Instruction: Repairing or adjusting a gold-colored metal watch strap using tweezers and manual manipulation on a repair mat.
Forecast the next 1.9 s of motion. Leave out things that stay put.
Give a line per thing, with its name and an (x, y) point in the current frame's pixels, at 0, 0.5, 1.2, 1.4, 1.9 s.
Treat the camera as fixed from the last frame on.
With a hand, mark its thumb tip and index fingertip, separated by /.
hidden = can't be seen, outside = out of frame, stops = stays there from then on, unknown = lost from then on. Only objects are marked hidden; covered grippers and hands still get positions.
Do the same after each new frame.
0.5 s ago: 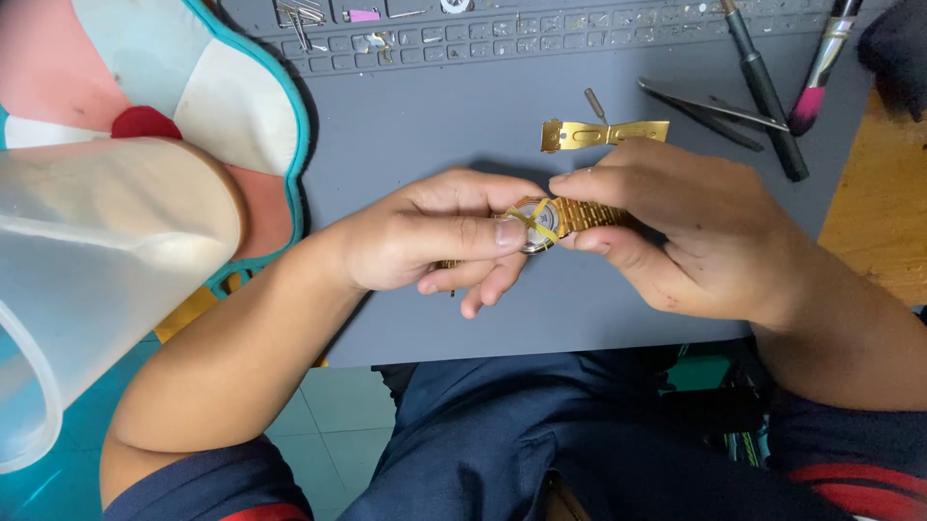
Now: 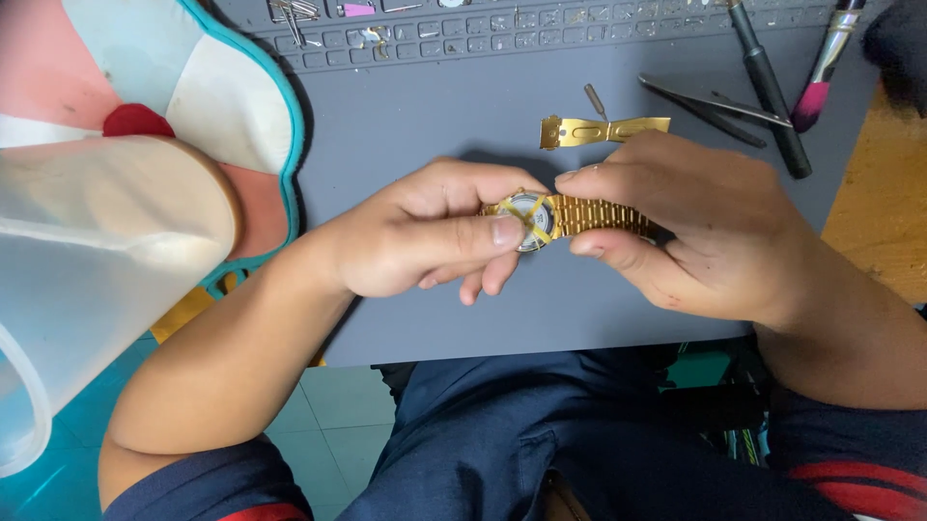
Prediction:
gold metal-strap wristwatch: (539, 220) (551, 224) (546, 201) (546, 197) (549, 193)
left hand: (519, 237)/(544, 250) (538, 231)/(559, 187) (539, 205)/(539, 173) (541, 203)/(540, 173) (552, 196)/(539, 170)
right hand: (579, 237)/(568, 190) (585, 205)/(598, 205) (740, 83)/(742, 69) (705, 78)/(719, 66) (616, 96)/(594, 76)

